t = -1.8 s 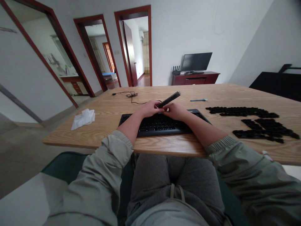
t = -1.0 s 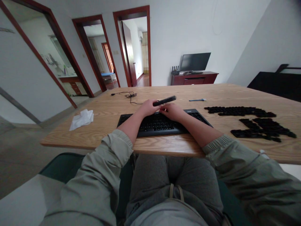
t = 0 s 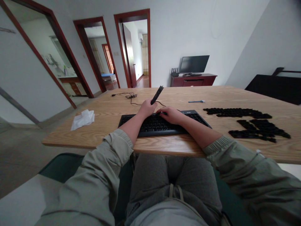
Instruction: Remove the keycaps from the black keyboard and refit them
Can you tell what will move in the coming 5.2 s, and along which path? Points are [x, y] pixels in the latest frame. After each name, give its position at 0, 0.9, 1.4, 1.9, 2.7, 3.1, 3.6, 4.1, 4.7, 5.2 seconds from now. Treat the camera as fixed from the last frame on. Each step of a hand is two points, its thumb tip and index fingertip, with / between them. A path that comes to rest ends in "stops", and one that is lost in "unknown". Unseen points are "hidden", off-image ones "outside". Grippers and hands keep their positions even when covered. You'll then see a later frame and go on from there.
black keycap puller tool: [157, 95] [144, 89] [145, 88] [146, 88] [166, 97] [165, 100] [167, 108] [168, 105] [170, 106] [172, 105]
black keycap: [159, 113] [179, 107] [252, 113] [250, 111] hidden hidden hidden hidden hidden hidden
left hand: [156, 103]/[154, 107] [149, 95]/[148, 101] [149, 97]/[148, 102] [150, 97]/[149, 102] [158, 112]/[159, 109] [155, 113]/[157, 110] [154, 112]/[157, 111] [153, 113]/[153, 113] [155, 116]/[156, 116] [156, 114]/[157, 115]
right hand: [161, 115]/[156, 114] [183, 108]/[181, 107] [247, 110]/[255, 114] [242, 100]/[251, 107] [161, 96]/[162, 101] [159, 100]/[164, 106] [156, 108]/[159, 110] [159, 104]/[162, 110] [161, 108]/[164, 110] [163, 106]/[166, 110]

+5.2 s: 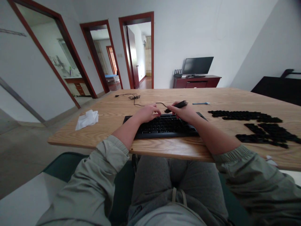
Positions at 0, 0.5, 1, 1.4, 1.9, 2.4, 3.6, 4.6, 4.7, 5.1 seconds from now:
right hand: [167, 107]/[170, 111] [168, 112]/[169, 112] [166, 111]/[167, 112] [163, 111]/[166, 113] [164, 109]/[166, 111] [163, 109]/[166, 112] [165, 113]/[166, 112] [163, 114]/[165, 114] [164, 114]/[165, 113] [167, 114]/[165, 111]

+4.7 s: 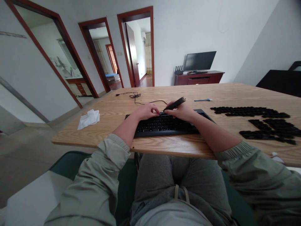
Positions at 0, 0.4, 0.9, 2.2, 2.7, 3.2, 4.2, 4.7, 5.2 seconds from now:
black keycap puller tool: [174, 105] [176, 104] [171, 101] [158, 100] [157, 99] [155, 99] [140, 91] stops
black keycap: hidden hidden hidden hidden hidden hidden [162, 110] [242, 98] [248, 104]
left hand: [158, 115]/[159, 116] [161, 115]/[160, 112] [164, 112]/[167, 107] [158, 108]/[159, 102] [157, 107]/[159, 103] [157, 107]/[158, 104] [147, 99]/[146, 97] stops
right hand: [165, 112]/[166, 110] [167, 112]/[166, 109] [165, 110]/[163, 107] [163, 114]/[160, 113] [162, 115]/[157, 114] [162, 115]/[157, 115] [164, 114]/[158, 104] [240, 100]/[236, 98] unknown

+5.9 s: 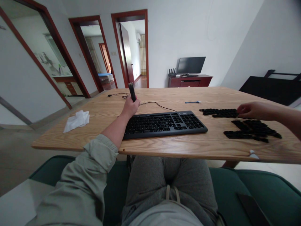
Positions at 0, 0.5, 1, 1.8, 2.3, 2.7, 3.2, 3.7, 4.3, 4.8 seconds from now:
black keycap puller tool: hidden hidden [137, 96] [132, 90] [133, 95] [139, 90] [152, 99] [159, 105] stops

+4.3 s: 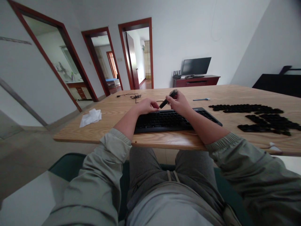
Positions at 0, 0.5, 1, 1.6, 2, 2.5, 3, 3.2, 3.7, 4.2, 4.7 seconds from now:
black keycap puller tool: [168, 100] [169, 100] [170, 104] [169, 99] [163, 95] [164, 98] [154, 94] [154, 94] [146, 90] [135, 87] [138, 87]
left hand: [158, 111]/[159, 110] [159, 113]/[160, 112] [159, 114]/[157, 111] [167, 109]/[167, 108] [165, 107]/[163, 106] [165, 103]/[161, 104] [160, 95]/[157, 103] [160, 95]/[157, 103] [155, 90]/[154, 100] [141, 83]/[145, 90] [144, 85]/[146, 94]
right hand: [166, 97]/[170, 98] [167, 99]/[169, 98] [169, 107]/[169, 102] [169, 103]/[168, 100] [162, 111]/[163, 113] [161, 110]/[162, 111] [161, 113]/[156, 109] [160, 114]/[156, 113] [160, 113]/[155, 112] [159, 114]/[155, 109] [173, 114]/[167, 116]

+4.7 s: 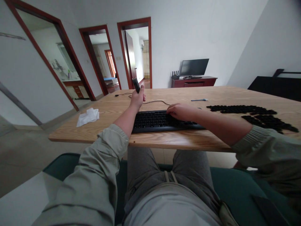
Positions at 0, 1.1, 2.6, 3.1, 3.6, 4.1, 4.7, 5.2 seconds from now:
black keycap puller tool: [137, 87] [138, 88] [139, 88] [140, 88] [146, 86] [145, 78] [158, 100] [165, 99]
black keycap: [167, 113] [178, 112] [245, 112] hidden hidden hidden hidden hidden
left hand: [143, 84]/[145, 94] [144, 86]/[144, 95] [146, 86]/[144, 96] [147, 86]/[144, 96] [150, 90]/[149, 93] [152, 82]/[150, 84] [159, 106]/[161, 100] [155, 109]/[153, 106]
right hand: [171, 114]/[165, 116] [181, 113]/[178, 113] [246, 111]/[247, 110] [237, 106]/[249, 105] [162, 102]/[163, 104] [159, 108]/[157, 113] [161, 96]/[158, 96] [165, 91]/[168, 97]

